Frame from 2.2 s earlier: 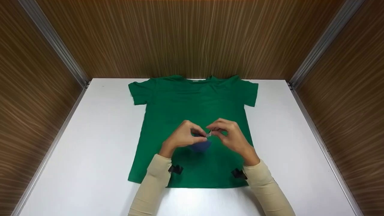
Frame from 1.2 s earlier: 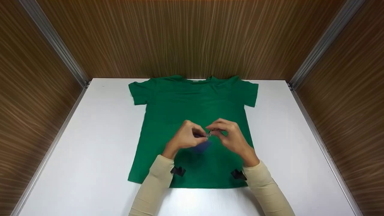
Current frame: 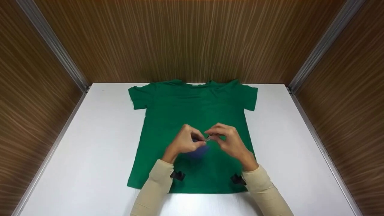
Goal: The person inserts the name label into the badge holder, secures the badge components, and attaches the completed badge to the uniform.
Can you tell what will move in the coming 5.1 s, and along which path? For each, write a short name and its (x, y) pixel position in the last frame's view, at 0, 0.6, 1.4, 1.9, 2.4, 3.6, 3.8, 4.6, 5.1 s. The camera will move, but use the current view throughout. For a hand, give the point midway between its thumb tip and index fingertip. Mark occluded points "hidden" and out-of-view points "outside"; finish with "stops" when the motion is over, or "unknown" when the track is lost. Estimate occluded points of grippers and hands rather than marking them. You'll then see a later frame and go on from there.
blue ID badge holder with metal clip: (198, 151) (196, 152) (201, 148) (205, 147) (205, 144) (205, 145) (204, 144) (210, 147) (211, 149)
left hand: (210, 141) (208, 140) (211, 139) (214, 134) (213, 131) (215, 130) stops
right hand: (210, 134) (210, 135) (212, 132) (214, 128) (217, 127) stops

